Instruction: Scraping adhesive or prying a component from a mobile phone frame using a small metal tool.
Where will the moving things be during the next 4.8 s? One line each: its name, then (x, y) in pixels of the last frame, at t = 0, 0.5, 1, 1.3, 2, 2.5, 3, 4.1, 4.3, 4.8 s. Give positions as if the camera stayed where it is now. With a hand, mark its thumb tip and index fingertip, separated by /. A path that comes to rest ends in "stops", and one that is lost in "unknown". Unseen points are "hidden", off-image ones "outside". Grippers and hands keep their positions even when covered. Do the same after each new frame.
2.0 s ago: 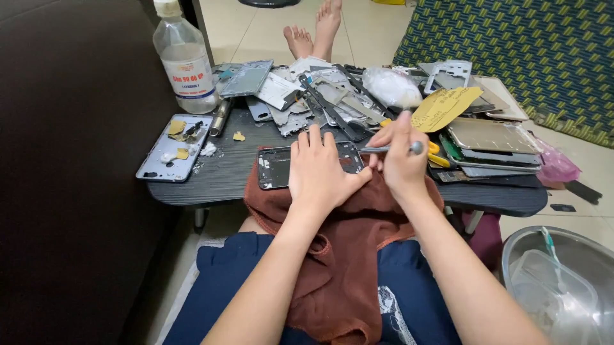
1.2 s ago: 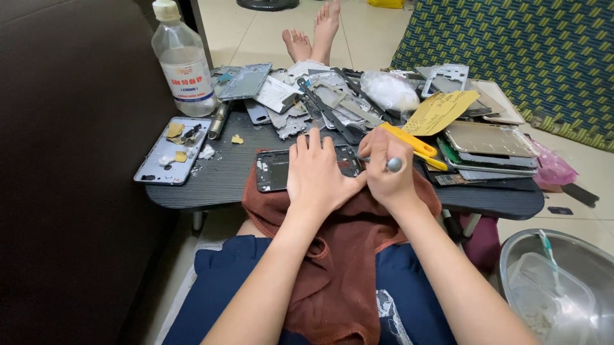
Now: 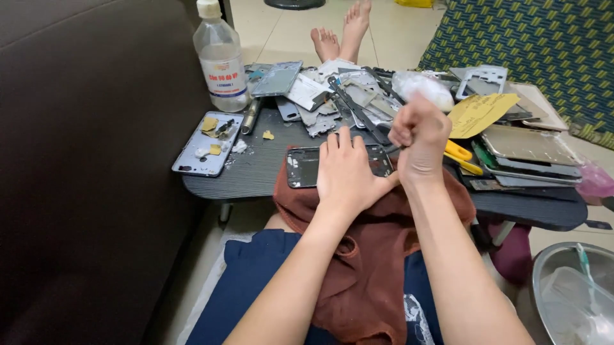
slim silver screwdriver: (401, 143) (413, 166) (416, 160) (419, 161) (415, 162) (418, 159) stops
left hand: (401, 174)/(358, 154) (390, 184)/(362, 161) stops
right hand: (414, 91)/(408, 123) (424, 133)/(420, 175) (427, 131)/(425, 169) (429, 131)/(426, 171) (420, 131)/(421, 174) (414, 126)/(417, 166) (425, 126)/(426, 170) (451, 124)/(442, 165) (444, 123)/(437, 161) (445, 126)/(437, 168)

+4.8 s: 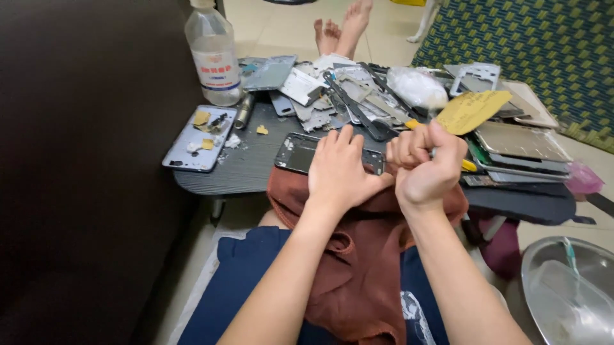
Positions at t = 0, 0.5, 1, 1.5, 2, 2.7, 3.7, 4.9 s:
slim silver screwdriver: (418, 156) (412, 157) (410, 159) (414, 155) (408, 158) (412, 152) (409, 156) (400, 161)
right hand: (442, 122)/(433, 165) (421, 123)/(415, 165) (421, 125)/(419, 171) (422, 123)/(421, 165) (419, 127)/(415, 169) (423, 120)/(420, 161) (418, 124)/(416, 166) (407, 127)/(407, 171)

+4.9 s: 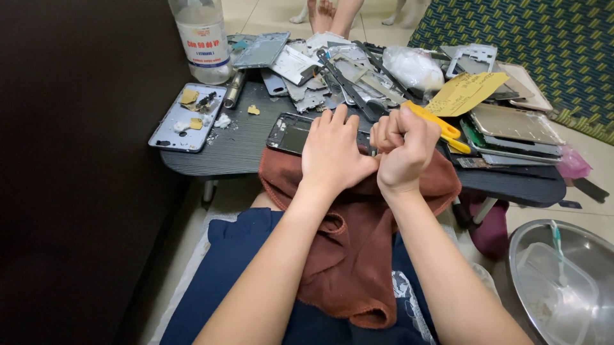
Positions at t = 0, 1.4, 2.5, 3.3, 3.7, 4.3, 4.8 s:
slim silver screwdriver: (395, 141) (394, 142) (403, 143) (424, 126) (419, 131) stops
left hand: (371, 154)/(352, 134) (374, 155)/(353, 135) (377, 156)/(353, 137) (384, 158)/(354, 134) stops
right hand: (404, 105)/(402, 151) (399, 109)/(400, 154) (388, 107)/(391, 154) (426, 91)/(408, 125) (410, 100)/(390, 131) stops

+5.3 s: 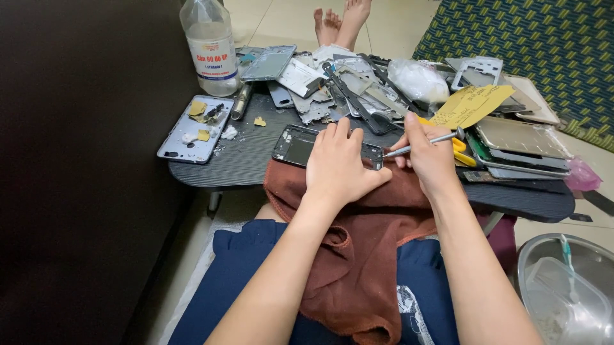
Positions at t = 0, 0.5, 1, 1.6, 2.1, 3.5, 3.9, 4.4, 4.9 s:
left hand: (389, 171)/(356, 147) (389, 171)/(357, 147) (389, 170)/(358, 144) (392, 190)/(354, 154) (394, 186)/(356, 145) (305, 186)/(330, 132) (296, 186)/(324, 142) (317, 187)/(330, 139) (386, 191)/(362, 139)
right hand: (409, 115)/(392, 148) (413, 113)/(396, 148) (413, 116)/(398, 152) (404, 117)/(399, 149) (413, 115)/(403, 147) (403, 126)/(392, 152) (407, 125)/(395, 150) (385, 135)/(389, 145) (404, 120)/(397, 144)

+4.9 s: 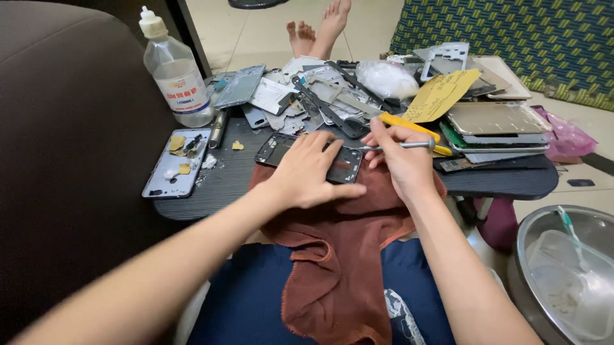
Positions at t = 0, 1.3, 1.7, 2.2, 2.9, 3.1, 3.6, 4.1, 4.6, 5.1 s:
left hand: (365, 193)/(338, 143) (372, 170)/(335, 154) (371, 169)/(335, 157) (370, 169)/(336, 157) (369, 169)/(334, 156) (369, 169)/(335, 156) (369, 171)/(336, 155) stops
right hand: (374, 120)/(373, 143) (379, 128)/(425, 115) (380, 128)/(416, 120) (381, 129)/(414, 121) (383, 128)/(415, 124) (382, 131)/(417, 126) (384, 128)/(420, 124) (387, 127)/(421, 126) (389, 126)/(424, 126) (378, 133)/(415, 125)

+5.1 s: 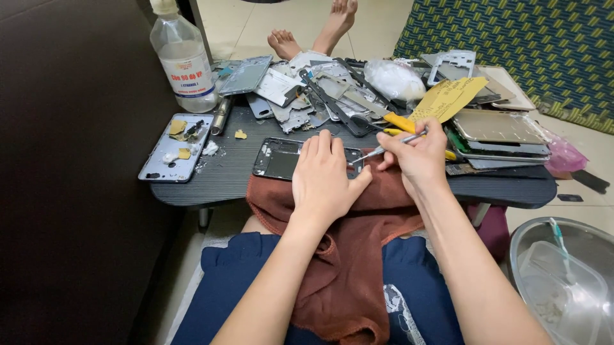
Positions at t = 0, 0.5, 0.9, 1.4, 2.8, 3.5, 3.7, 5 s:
slim silver screwdriver: (392, 145) (397, 142) (397, 142) (394, 142) (393, 136) stops
right hand: (381, 134)/(418, 128) (389, 128)/(421, 127) (389, 128)/(422, 127) (377, 139)/(415, 125) (405, 121)/(402, 127) (384, 125)/(395, 123) (390, 126)/(401, 125) (381, 127)/(394, 124)

